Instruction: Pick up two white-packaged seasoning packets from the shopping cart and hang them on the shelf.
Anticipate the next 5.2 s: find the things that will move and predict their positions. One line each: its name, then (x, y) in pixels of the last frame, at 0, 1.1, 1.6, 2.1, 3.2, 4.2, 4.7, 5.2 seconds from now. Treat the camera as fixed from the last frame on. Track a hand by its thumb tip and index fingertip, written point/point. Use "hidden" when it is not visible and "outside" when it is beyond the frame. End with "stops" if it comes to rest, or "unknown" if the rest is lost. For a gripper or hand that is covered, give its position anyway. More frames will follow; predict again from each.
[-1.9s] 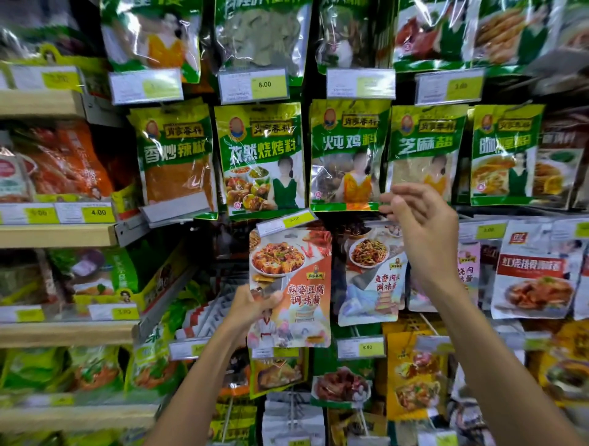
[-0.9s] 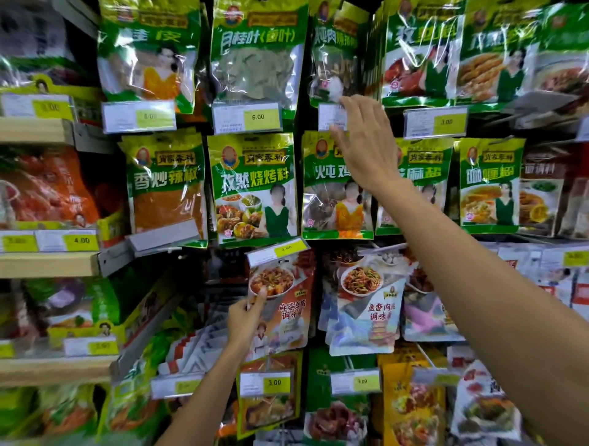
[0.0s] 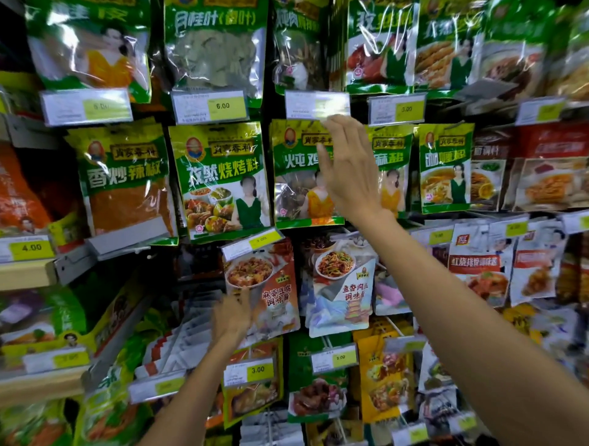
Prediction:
white-orange mapo tofu seasoning packet: hidden hidden hidden hidden outside outside outside (446, 287)
white-orange mapo tofu seasoning packet: hidden outside outside outside outside outside outside (511, 289)
left hand: (243, 287)/(240, 309) outside outside outside outside outside outside/(584, 363) (442, 288)/(437, 303)
right hand: (322, 143)/(327, 123) outside outside outside outside outside outside (523, 309)/(527, 309)

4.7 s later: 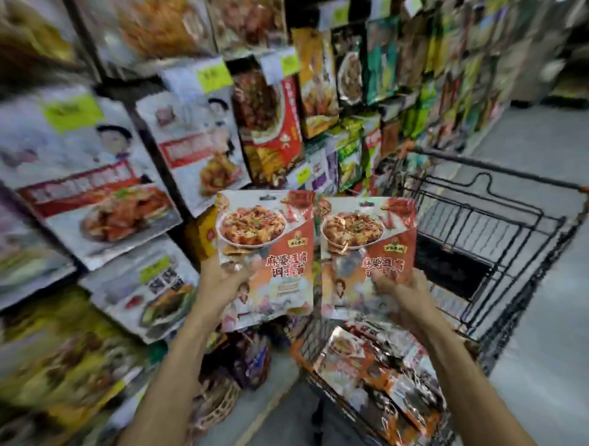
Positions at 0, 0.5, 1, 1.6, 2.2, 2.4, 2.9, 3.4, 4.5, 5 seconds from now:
white-orange mapo tofu seasoning packet: (266, 257) hidden hidden outside hidden hidden hidden outside hidden hidden
white-orange mapo tofu seasoning packet: (366, 257) (10, 254) outside outside outside outside outside outside outside outside
left hand: (262, 255)/(247, 264) outside unknown
right hand: (370, 273)/(373, 277) (30, 288)/(36, 286) outside outside outside outside outside outside outside outside

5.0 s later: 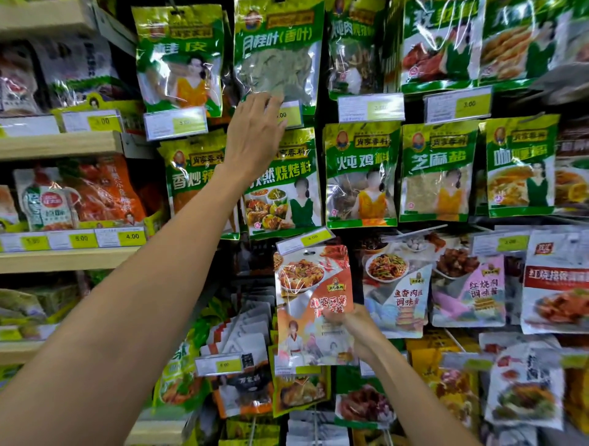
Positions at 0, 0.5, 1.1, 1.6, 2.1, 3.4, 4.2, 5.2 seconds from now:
white-orange mapo tofu seasoning packet: (315, 306) (312, 295) (325, 280) stops
left hand: (283, 119)/(276, 96) (285, 120)/(277, 96) (288, 132)/(288, 119) (515, 296)/(515, 305) outside outside outside outside
right hand: (320, 312)/(320, 307) (320, 301)/(326, 300) (349, 297)/(354, 285) outside/(574, 380) outside outside outside outside

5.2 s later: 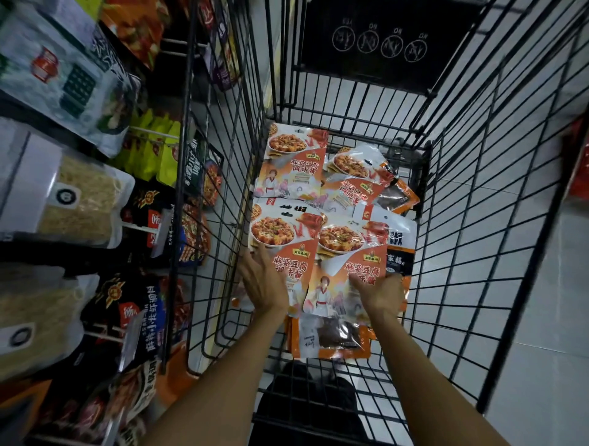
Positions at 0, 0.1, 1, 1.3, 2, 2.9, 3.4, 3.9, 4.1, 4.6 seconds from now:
white-orange mapo tofu seasoning packet: (281, 257) (282, 256) (282, 268) (283, 271) hidden hidden hidden hidden hidden hidden
white-orange mapo tofu seasoning packet: (346, 269) (348, 269) (352, 278) (358, 278) hidden hidden hidden hidden hidden hidden
left hand: (287, 269)/(259, 242) (288, 269)/(255, 241) (280, 271)/(250, 265) (281, 270)/(265, 268) unknown
right hand: (349, 274)/(375, 281) (350, 279)/(375, 282) (341, 283)/(353, 274) (350, 284)/(357, 279) unknown

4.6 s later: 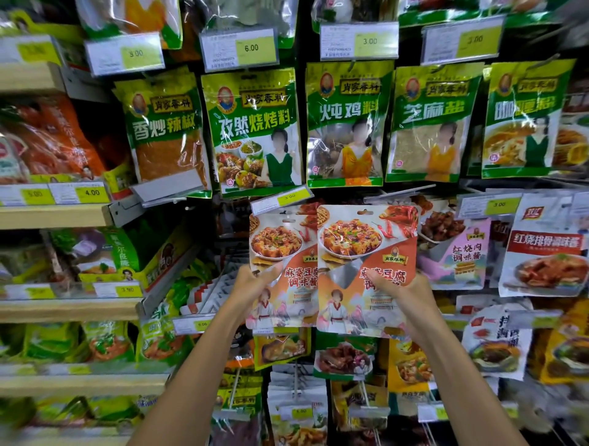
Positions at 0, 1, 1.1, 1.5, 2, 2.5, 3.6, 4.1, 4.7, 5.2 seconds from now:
white-orange mapo tofu seasoning packet: (283, 270) (282, 264) (282, 265) (276, 260) hidden hidden hidden hidden hidden hidden
white-orange mapo tofu seasoning packet: (366, 270) (362, 270) (358, 271) (339, 280) (300, 272) (297, 271) (293, 256) (291, 261) (291, 261) hidden
left hand: (283, 264)/(271, 282) (285, 254)/(273, 278) (285, 253)/(277, 272) (271, 266)/(263, 268) (229, 60)/(225, 42) (246, 52)/(238, 24) (246, 52)/(238, 20) (268, 99)/(269, 79) (518, 382)/(511, 406) outside
right hand: (366, 270)/(372, 268) (361, 269)/(368, 264) (358, 270)/(364, 265) (338, 280)/(346, 278) (297, 267)/(306, 272) (294, 267)/(305, 268) (296, 252)/(314, 259) (319, 262)/(329, 250) outside outside

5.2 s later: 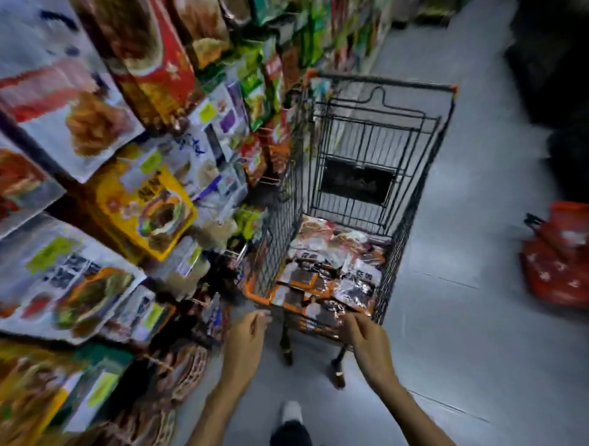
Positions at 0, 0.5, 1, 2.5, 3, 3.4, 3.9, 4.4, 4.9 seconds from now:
white-orange mapo tofu seasoning packet: (313, 234) (313, 234) (313, 234) (325, 236) (321, 214) (308, 184) (225, 199) hidden hidden
white-orange mapo tofu seasoning packet: (348, 246) (348, 246) (348, 246) (354, 245) (360, 232) (366, 204) (340, 180) outside hidden
left hand: (259, 318)/(268, 319) (308, 228)/(310, 235) (308, 232)/(310, 234) (324, 236)/(316, 237) (321, 208)/(312, 212) (310, 177)/(305, 183) (217, 184)/(207, 205) unknown
right hand: (345, 318)/(336, 327) (359, 245)/(351, 248) (353, 243)/(354, 252) (342, 243)/(345, 249) (353, 232)/(357, 234) (365, 205)/(369, 208) (347, 177)/(346, 180) outside unknown

